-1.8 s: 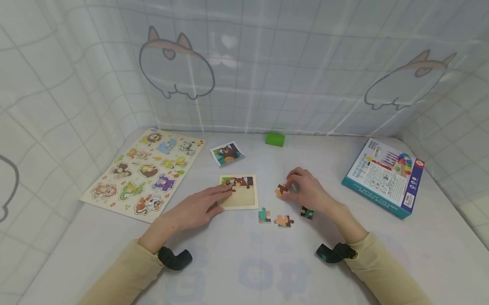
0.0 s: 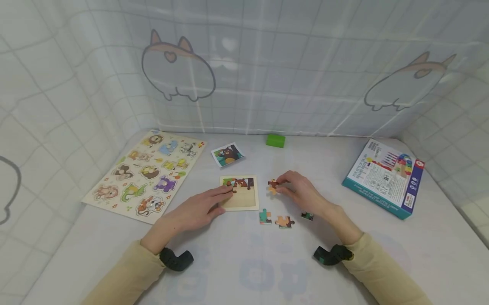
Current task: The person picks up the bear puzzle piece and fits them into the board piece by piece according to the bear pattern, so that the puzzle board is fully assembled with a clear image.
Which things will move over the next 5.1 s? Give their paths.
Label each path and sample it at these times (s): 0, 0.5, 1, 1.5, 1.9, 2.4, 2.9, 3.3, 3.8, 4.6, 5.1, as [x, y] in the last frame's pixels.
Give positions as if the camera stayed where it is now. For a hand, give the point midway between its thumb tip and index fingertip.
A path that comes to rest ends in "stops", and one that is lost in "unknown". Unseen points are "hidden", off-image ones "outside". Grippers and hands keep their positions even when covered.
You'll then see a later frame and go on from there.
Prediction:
brown and orange bear chest puzzle piece: [273, 186] [250, 188] [239, 191] stops
right hand: [270, 189] [247, 189] [236, 191] [235, 192] [234, 193] [235, 194] [235, 195] [235, 195] [235, 194] [241, 190] [276, 192]

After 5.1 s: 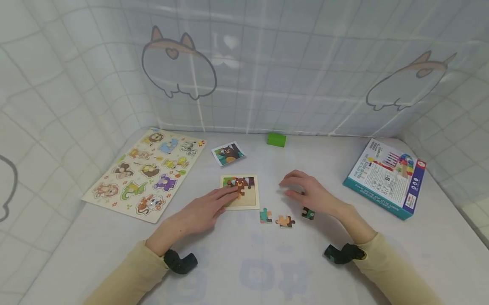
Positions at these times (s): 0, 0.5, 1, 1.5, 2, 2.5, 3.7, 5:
dark brown puzzle piece with teal patch: [307, 197] [307, 197] [307, 198] [307, 195] [307, 194] [301, 185] [254, 186] [250, 189]
right hand: [277, 191] [302, 196] [303, 197] [304, 196] [305, 195] [300, 187] [254, 186] [246, 192]

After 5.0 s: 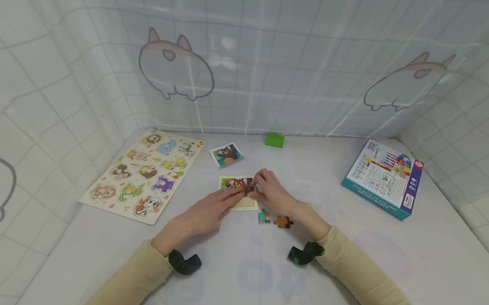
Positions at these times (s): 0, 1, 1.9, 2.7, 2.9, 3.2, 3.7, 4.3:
teal corner puzzle piece: [264, 217] [264, 217] [264, 217] [264, 217] [264, 217] [263, 217] [263, 218] [251, 206]
left hand: [230, 204] [231, 204] [231, 204] [232, 204] [231, 204] [229, 204] [217, 204] [217, 203]
right hand: [244, 193] [244, 195] [244, 195] [259, 212] [260, 220] [261, 222] [261, 222] [249, 211]

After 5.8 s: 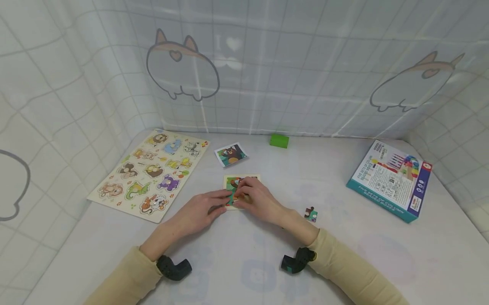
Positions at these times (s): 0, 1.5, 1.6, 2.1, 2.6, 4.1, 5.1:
orange and brown bear belly puzzle piece: [288, 224] [288, 224] [288, 224] [288, 224] [288, 224] [288, 210] [280, 202]
right hand: [228, 204] [232, 198] [232, 199] [254, 192] [279, 206] [284, 215] [276, 207]

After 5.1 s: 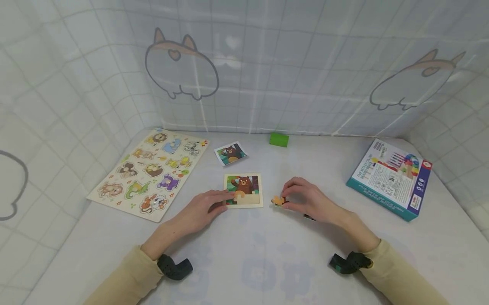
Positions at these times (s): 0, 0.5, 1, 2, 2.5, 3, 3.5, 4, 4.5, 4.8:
orange and brown bear belly puzzle piece: [280, 201] [253, 196] [243, 196] [242, 197] [242, 198] [243, 197] [244, 199] stops
left hand: [224, 204] [224, 203] [225, 203] [225, 206] [226, 207] [232, 206] stops
right hand: [276, 206] [250, 201] [241, 201] [237, 201] [239, 200] [240, 198] [240, 198] [259, 197] [295, 203] [300, 212]

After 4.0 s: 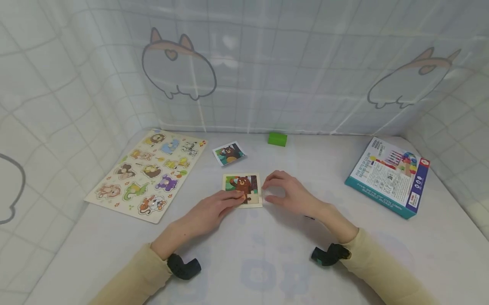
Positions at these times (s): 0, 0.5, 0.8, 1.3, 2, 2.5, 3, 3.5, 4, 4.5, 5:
green and brown corner puzzle piece: [309, 217] [309, 217] [309, 211] [308, 204] [307, 199] [307, 196] [304, 196] [278, 195] [251, 196] stops
right hand: [258, 197] [294, 203] [300, 211] [300, 208] [304, 204] [304, 201] [302, 200] [276, 198] [251, 198] [249, 199] [248, 201]

